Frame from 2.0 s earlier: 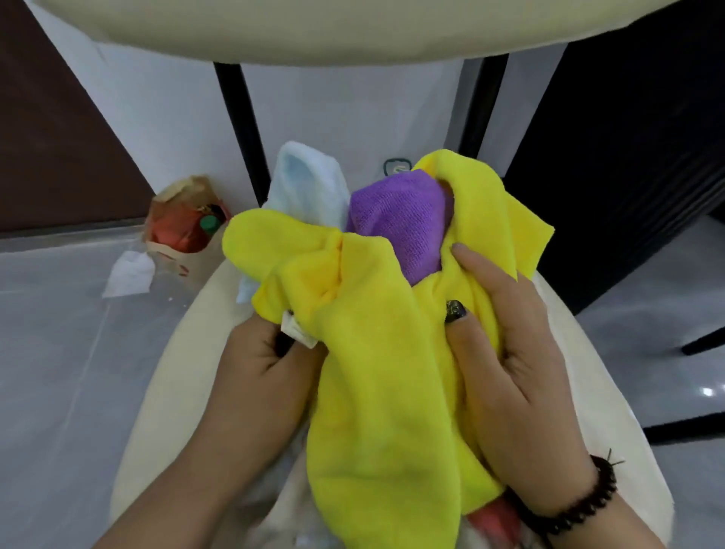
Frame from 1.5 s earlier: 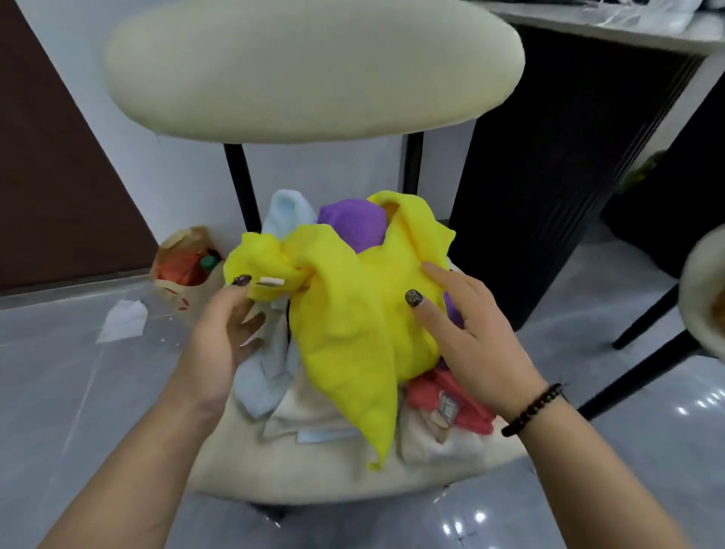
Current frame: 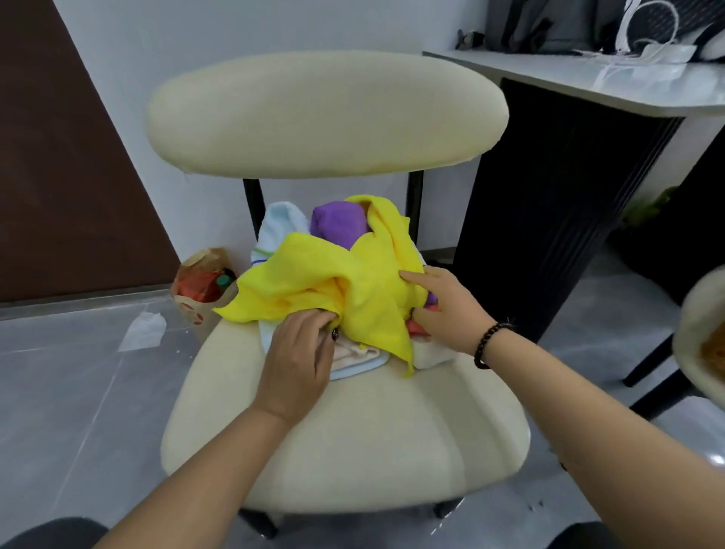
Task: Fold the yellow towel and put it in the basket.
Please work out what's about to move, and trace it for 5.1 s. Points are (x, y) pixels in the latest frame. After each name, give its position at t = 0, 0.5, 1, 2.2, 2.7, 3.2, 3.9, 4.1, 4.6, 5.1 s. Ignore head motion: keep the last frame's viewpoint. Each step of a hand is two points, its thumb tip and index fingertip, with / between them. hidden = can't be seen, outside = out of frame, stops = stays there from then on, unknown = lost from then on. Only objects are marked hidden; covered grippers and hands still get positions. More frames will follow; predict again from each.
yellow towel: (328, 285) (294, 310) (367, 366) (401, 457) (369, 426) (360, 384) (366, 399) (364, 414) (359, 412) (364, 431)
yellow towel: (390, 232) (368, 304) stops
light blue striped towel: (278, 235) (258, 294) stops
beige towel: (355, 353) hidden hidden hidden hidden hidden hidden (336, 340) stops
left hand: (327, 330)/(332, 313) (335, 368)/(326, 331) (343, 449)/(335, 449) (216, 415)/(233, 367) (238, 350)/(227, 356) (236, 258)/(238, 269) (248, 320)/(255, 317) (253, 335)/(252, 344) (232, 335)/(245, 345) (246, 390)/(240, 407)
right hand: (414, 307)/(402, 269) (347, 364)/(343, 309) (455, 344)/(439, 352) (573, 352)/(538, 354) (521, 346)/(528, 367) (473, 263)/(465, 266) (460, 291)/(456, 295) (455, 344)/(466, 356) (463, 300)/(462, 342) (473, 437)/(501, 463)

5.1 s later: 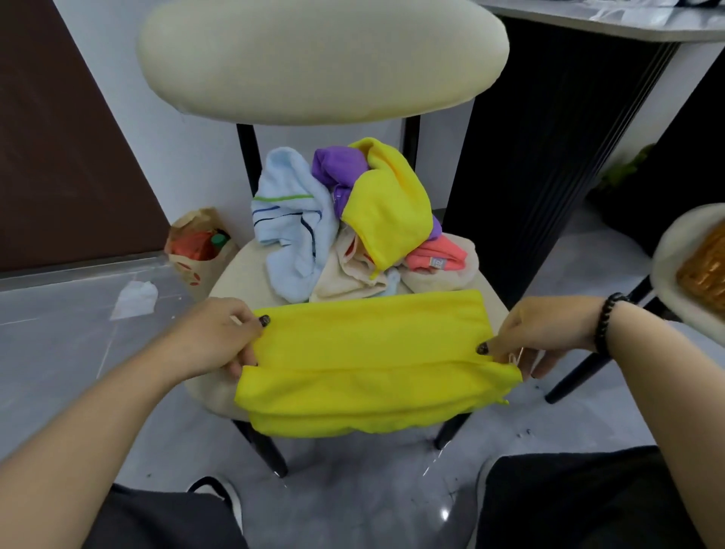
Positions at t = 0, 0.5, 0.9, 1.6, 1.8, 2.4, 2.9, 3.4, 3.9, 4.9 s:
yellow towel: (374, 362) (377, 370) (377, 370) (377, 370) (377, 370) (377, 370) (376, 364) (369, 319) (359, 301) (378, 328)
yellow towel: (387, 206) (387, 206) (370, 197) (329, 164) (333, 164) (355, 161) (362, 168) stops
light blue striped towel: (292, 221) (292, 221) (290, 206) (345, 204) (342, 215) (340, 227) stops
purple towel: (339, 170) (339, 170) (339, 170) (318, 187) (327, 190) (322, 181) stops
beige towel: (349, 272) (349, 272) (349, 272) (420, 210) (418, 206) (422, 212) (427, 218) stops
coral pink towel: (437, 256) (437, 256) (437, 256) (401, 208) (402, 211) (411, 207) stops
left hand: (263, 322)/(259, 337) (333, 326)/(295, 246) (326, 262)/(305, 255) (365, 233)/(379, 205) (324, 264)/(328, 176) (306, 255)/(304, 188) (281, 326)/(278, 306) (270, 253)/(261, 259) (331, 379)/(330, 316) (224, 234)/(226, 250)
right hand: (480, 349)/(504, 370) (408, 270)/(435, 211) (345, 213)/(380, 188) (377, 208)/(377, 206) (376, 211)/(370, 202) (398, 211)/(395, 179) (445, 305)/(456, 290) (464, 246)/(469, 250) (434, 346)/(432, 284) (498, 243)/(495, 272)

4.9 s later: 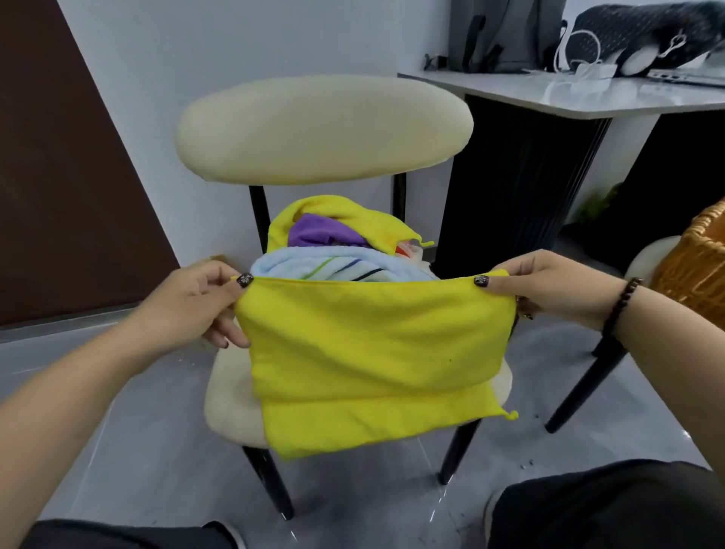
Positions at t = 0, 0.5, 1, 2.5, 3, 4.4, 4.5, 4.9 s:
yellow towel: (376, 357) (349, 162) (368, 364) (341, 296) (344, 340) (354, 366) stops
left hand: (246, 280)/(247, 293) outside/(200, 1) (211, 404)/(223, 407) (240, 187)/(245, 191) (249, 372)/(237, 359) (281, 396)/(255, 377) (284, 346)/(255, 350) (267, 301)/(256, 313)
right hand: (468, 280)/(470, 303) (496, 23)/(496, 43) (599, 402)/(579, 405) (424, 192)/(425, 198) (439, 360)/(439, 347) (460, 412)/(463, 371) (442, 362)/(462, 346) (422, 298)/(438, 312)

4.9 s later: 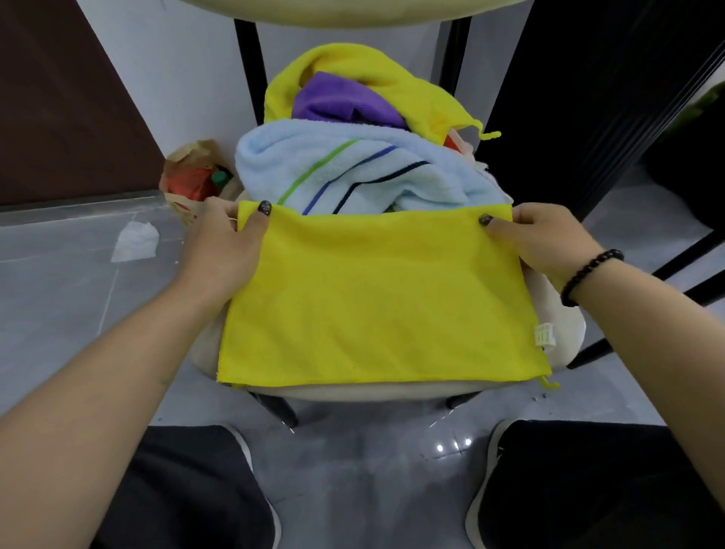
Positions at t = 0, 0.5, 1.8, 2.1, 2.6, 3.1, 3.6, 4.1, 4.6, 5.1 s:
yellow towel: (379, 297) (382, 303) (382, 303) (386, 303) (382, 302) (390, 289) (392, 299) (388, 307) (381, 302) (390, 313)
left hand: (262, 201)/(248, 217) (362, 287)/(363, 233) (304, 277)/(294, 233) (287, 236)/(283, 205) (274, 225)/(275, 223) (262, 306)/(275, 295) (253, 324)/(279, 314) (238, 283)/(277, 273) (336, 294)/(333, 235) (298, 295)/(287, 264)
right hand: (480, 214)/(499, 235) (397, 279)/(387, 240) (486, 277)/(488, 237) (520, 200)/(502, 182) (481, 229)/(475, 217) (532, 288)/(515, 273) (535, 323)/(513, 312) (504, 340)/(501, 332) (403, 311)/(416, 250) (496, 299)/(498, 283)

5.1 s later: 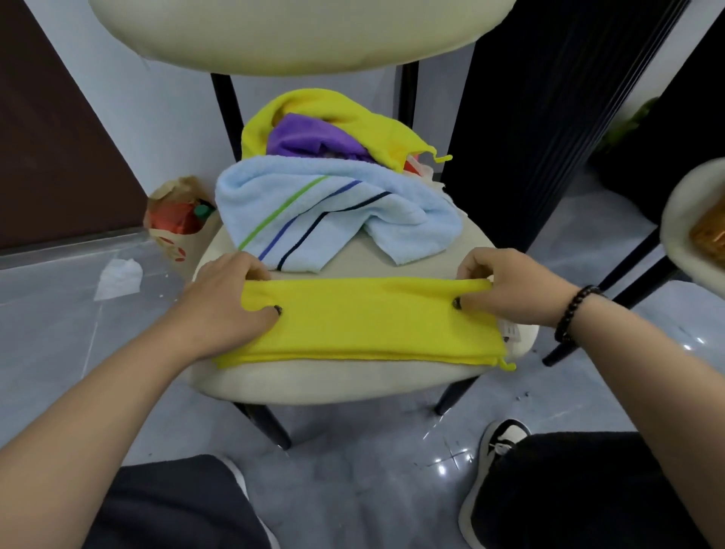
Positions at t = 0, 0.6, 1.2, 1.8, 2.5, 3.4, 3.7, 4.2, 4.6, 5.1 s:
yellow towel: (365, 320) (359, 282) (362, 275) (370, 267) (368, 273) (366, 262) stops
left hand: (281, 310)/(270, 284) (343, 349)/(320, 327) (346, 371)/(360, 334) (366, 370)/(367, 341) (360, 388)/(368, 365) (354, 337)/(350, 336) (351, 354)/(358, 335) (358, 367)/(357, 364) (363, 373)/(352, 372) (354, 343)/(356, 339)
right hand: (457, 300)/(457, 286) (369, 156)/(341, 143) (399, 322)/(387, 309) (406, 374)/(396, 347) (405, 384)/(400, 349) (416, 330)/(399, 332) (406, 348)/(398, 323) (403, 358)/(394, 327) (400, 367)/(416, 355) (413, 342)/(395, 347)

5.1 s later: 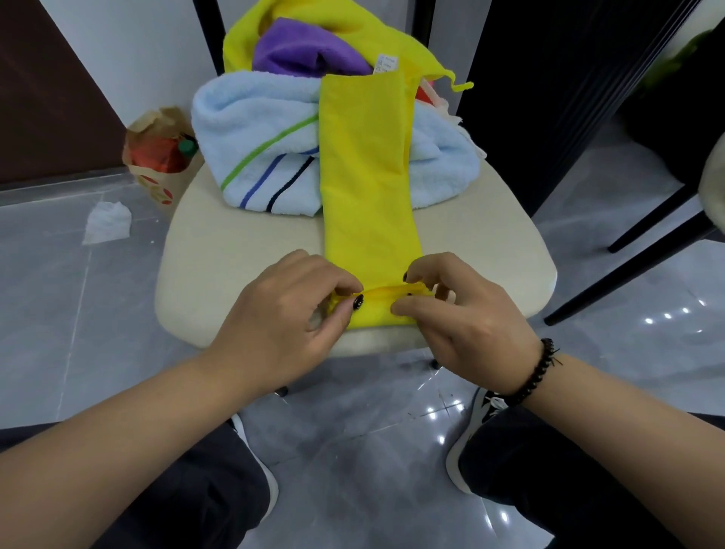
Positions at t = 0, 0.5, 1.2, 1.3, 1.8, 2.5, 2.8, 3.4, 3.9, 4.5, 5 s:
yellow towel: (367, 206) (369, 201) (370, 201) (372, 205) (370, 207) (378, 226) (376, 224) (383, 242) (390, 246) (387, 242) (381, 249)
left hand: (351, 295)/(354, 291) (349, 303)/(354, 279) (354, 279)/(351, 268) (362, 306)/(356, 271) (361, 266)/(354, 265) (373, 287)/(369, 264) (375, 278)/(357, 250) (375, 265)/(359, 254) (368, 286)/(364, 253) (367, 289)/(367, 247) (365, 288)/(363, 242)
right hand: (418, 296)/(398, 301) (417, 289)/(405, 273) (399, 291)/(400, 264) (405, 287)/(402, 264) (414, 273)/(399, 260) (420, 273)/(401, 260) (406, 286)/(395, 253) (409, 295)/(396, 254) (418, 285)/(395, 249) (409, 287)/(397, 237) (409, 284)/(396, 231)

